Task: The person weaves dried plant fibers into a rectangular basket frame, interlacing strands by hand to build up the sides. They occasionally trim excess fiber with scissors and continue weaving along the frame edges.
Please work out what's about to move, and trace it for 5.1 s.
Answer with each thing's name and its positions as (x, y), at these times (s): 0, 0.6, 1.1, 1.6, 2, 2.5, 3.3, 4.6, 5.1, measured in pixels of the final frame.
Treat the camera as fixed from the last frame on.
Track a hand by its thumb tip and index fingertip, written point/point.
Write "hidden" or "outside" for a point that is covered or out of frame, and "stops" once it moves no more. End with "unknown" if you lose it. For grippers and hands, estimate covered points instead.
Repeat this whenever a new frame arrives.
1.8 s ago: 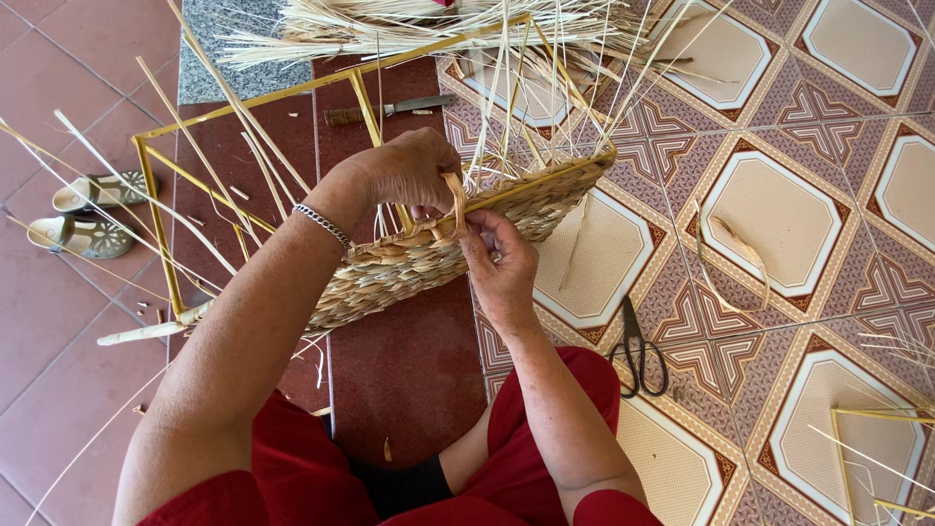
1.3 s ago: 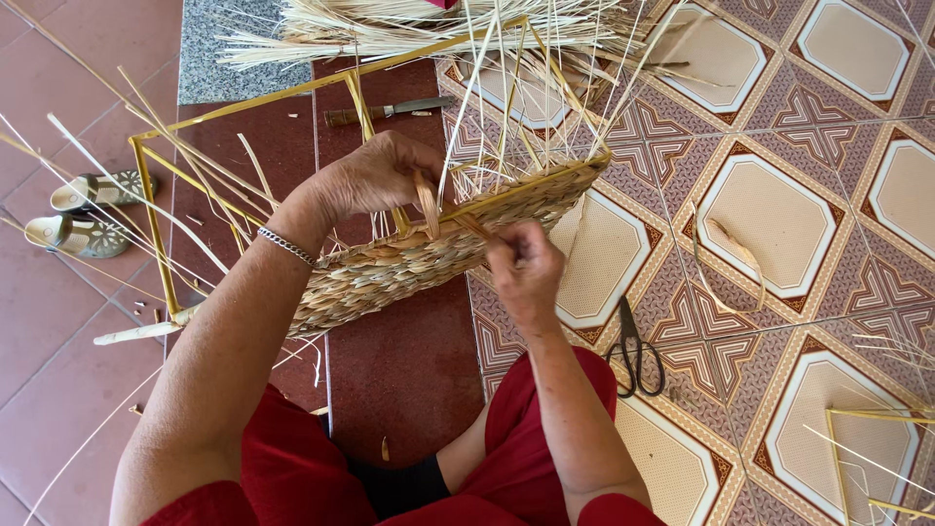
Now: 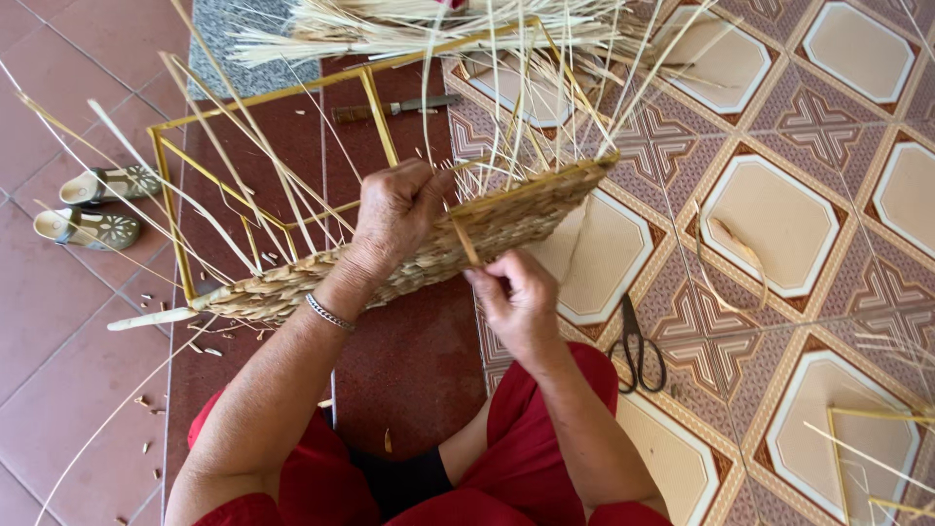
left hand: (448, 170)/(428, 200) (460, 218)/(457, 189) (447, 206)/(455, 179) (472, 194)/(481, 176) (466, 190)/(468, 180) (455, 208)/(460, 192) (456, 231)/(464, 162) (448, 172)/(475, 160) (457, 177)/(445, 188)
right hand: (471, 269)/(491, 279) (533, 214)/(520, 195) (559, 223)/(538, 231) (496, 190)/(484, 214) (480, 234)/(483, 218) (471, 233)/(475, 216) (479, 260)/(489, 262) (539, 245)/(539, 203) (551, 223)/(539, 211)

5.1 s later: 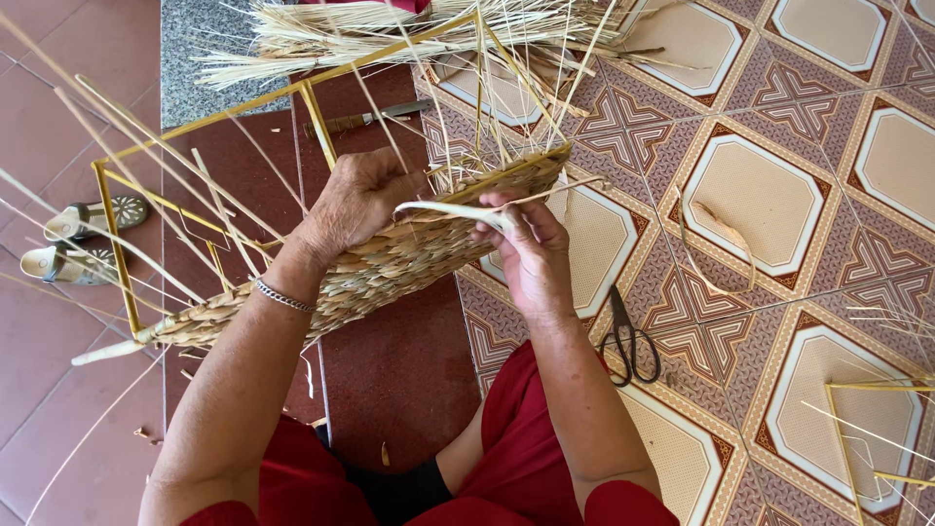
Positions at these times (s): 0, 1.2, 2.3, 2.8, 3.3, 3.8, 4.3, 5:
yellow wire basket frame with woven base: (348, 241) (350, 243) (350, 245) (353, 243) (344, 244) (345, 243) (350, 245) (340, 210)
left hand: (418, 181)/(409, 193) (432, 191)/(441, 177) (428, 200)/(442, 202) (391, 224)/(423, 154) (417, 219)/(431, 199) (422, 187)/(422, 191) (424, 186)/(422, 189) (401, 203)/(384, 201)
right hand: (513, 216)/(500, 205) (450, 220)/(458, 216) (444, 225)/(455, 215) (445, 249)/(445, 232) (458, 312)/(464, 309) (435, 239)/(438, 260) (457, 224)/(464, 230) (534, 195)/(570, 171)

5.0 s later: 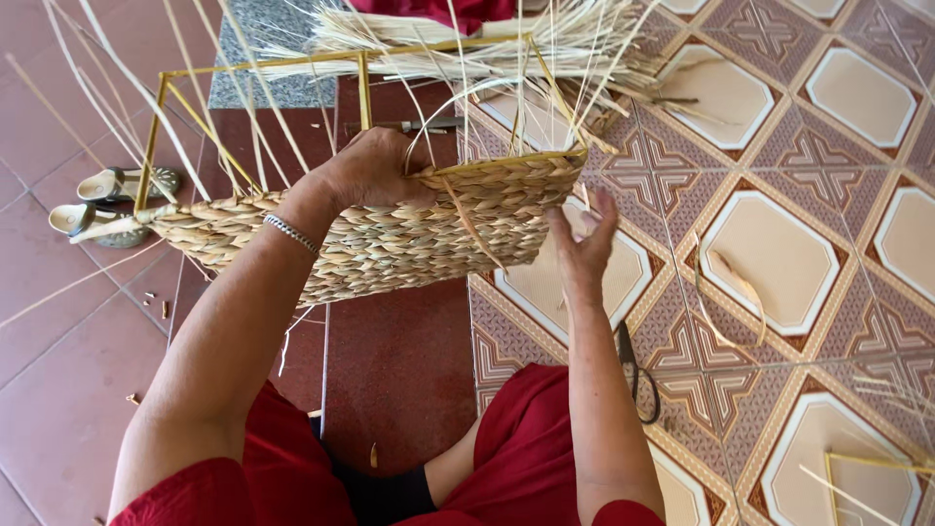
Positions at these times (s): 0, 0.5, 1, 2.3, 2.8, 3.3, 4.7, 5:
yellow wire basket frame with woven base: (373, 197) (365, 197) (364, 222) (394, 232) (408, 239) (409, 241) (401, 243) (401, 242)
left hand: (431, 198)/(415, 194) (419, 128)/(409, 144) (429, 197)/(425, 193) (481, 238)/(460, 235) (452, 210)/(479, 190) (489, 241)/(496, 200) (488, 253)/(494, 245) (481, 252)/(491, 242)
right hand: (559, 209)/(596, 191) (546, 185)/(550, 200) (547, 214)/(546, 214) (459, 284)/(467, 296) (512, 311)/(505, 290) (520, 263)/(513, 268) (492, 280)/(499, 263) (484, 263)/(496, 266)

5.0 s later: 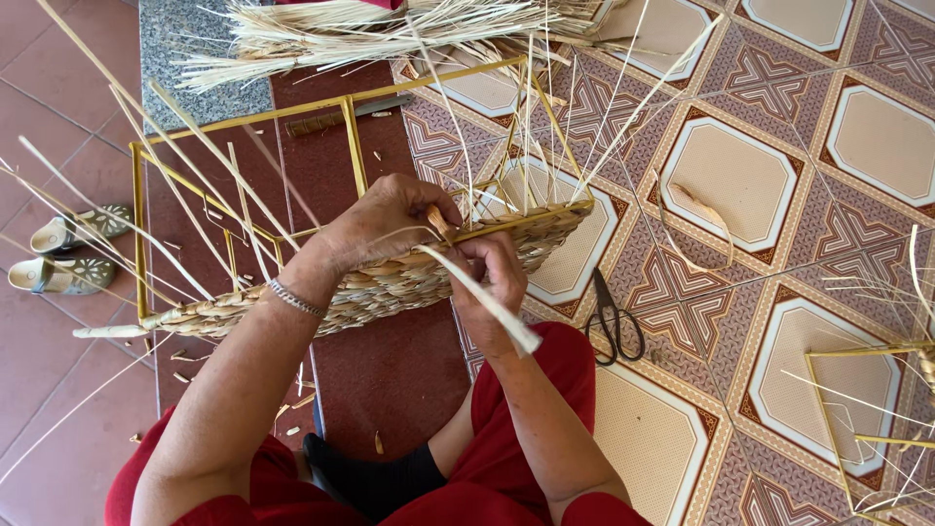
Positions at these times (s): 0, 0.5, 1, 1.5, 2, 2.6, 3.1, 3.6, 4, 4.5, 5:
yellow wire basket frame with woven base: (358, 241) (351, 236) (354, 231) (354, 251) (354, 248) (367, 298) (391, 324) (393, 320) (394, 318) (379, 330) (374, 323)
left hand: (442, 236)/(451, 224) (436, 253)/(442, 200) (440, 238)/(441, 226) (435, 251)/(426, 243) (449, 254)/(436, 252) (495, 341)/(478, 325) (509, 375)/(523, 343) (506, 372)/(518, 347) (513, 362)/(506, 357) (504, 356)/(500, 350) (505, 355)/(497, 351)
right hand: (447, 247)/(460, 248) (434, 310)/(438, 313) (463, 277)/(451, 272) (438, 291)/(451, 305) (506, 238)/(509, 230) (507, 260)/(514, 269) (550, 366)/(536, 371) (542, 382)/(532, 390) (522, 274)/(512, 266) (599, 365)/(596, 338) (541, 297)/(537, 279)

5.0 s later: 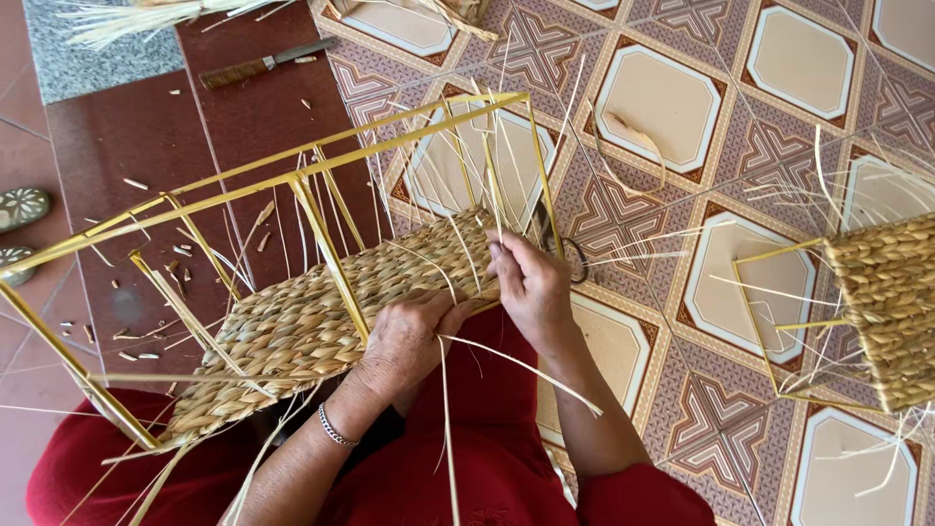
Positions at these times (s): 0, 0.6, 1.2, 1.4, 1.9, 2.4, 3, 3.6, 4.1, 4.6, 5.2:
yellow wire basket frame with woven base: (324, 292) (323, 277) (295, 218) (290, 211) (285, 204) (293, 211) (313, 283) (339, 297) (339, 300) (336, 304) (344, 305)
left hand: (466, 310)/(458, 307) (454, 304)/(451, 285) (416, 200)/(408, 229) (405, 195)/(410, 201) (411, 167)/(409, 193) (423, 184)/(420, 198) (465, 321)/(465, 288) (457, 344)/(480, 316) (463, 347)/(485, 317) (466, 345)/(476, 311) (477, 340)/(489, 305)
right hand: (497, 249)/(491, 230) (536, 312)/(550, 285) (521, 164)/(523, 149) (512, 154)/(507, 147) (499, 152)/(503, 147) (493, 143)/(494, 133) (562, 266)/(548, 273) (590, 300)/(578, 303) (556, 272)/(544, 276) (588, 296)/(599, 284) (529, 312)/(522, 303)

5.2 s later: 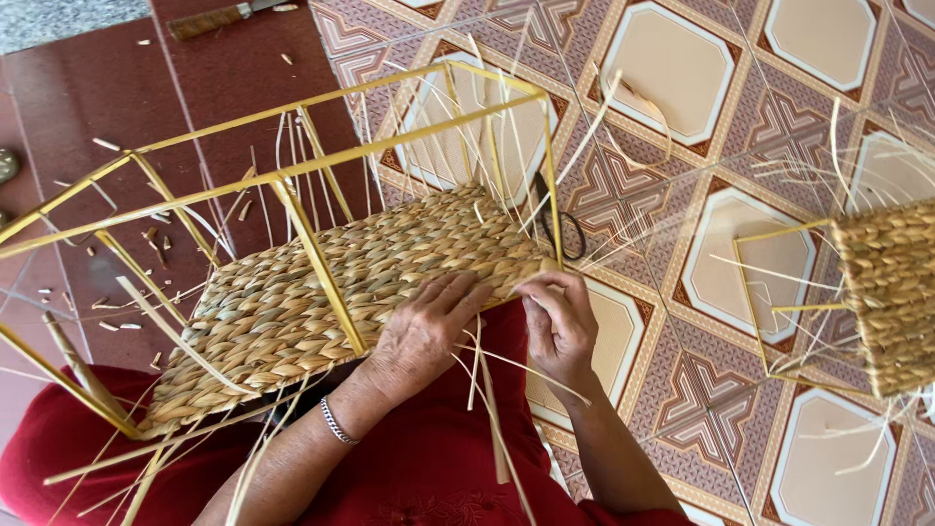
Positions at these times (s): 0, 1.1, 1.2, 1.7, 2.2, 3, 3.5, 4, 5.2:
yellow wire basket frame with woven base: (324, 281) (319, 280) (319, 279) (303, 259) (296, 267) (280, 203) (292, 166) (281, 162) (322, 278)
left hand: (469, 322)/(483, 286) (472, 314)/(489, 294) (474, 318)/(491, 295) (468, 293)/(484, 274) (467, 301)/(474, 287) (457, 232)/(453, 208) (449, 213)/(443, 211) (443, 198)/(444, 194) (473, 308)/(491, 283)
right hand: (526, 294)/(520, 285) (539, 243)/(529, 241) (521, 213)/(514, 212) (554, 215)/(568, 187) (496, 288)/(488, 270) (489, 176)/(477, 171) (488, 162)/(479, 150) (484, 144)/(473, 135) (522, 288)/(516, 292)

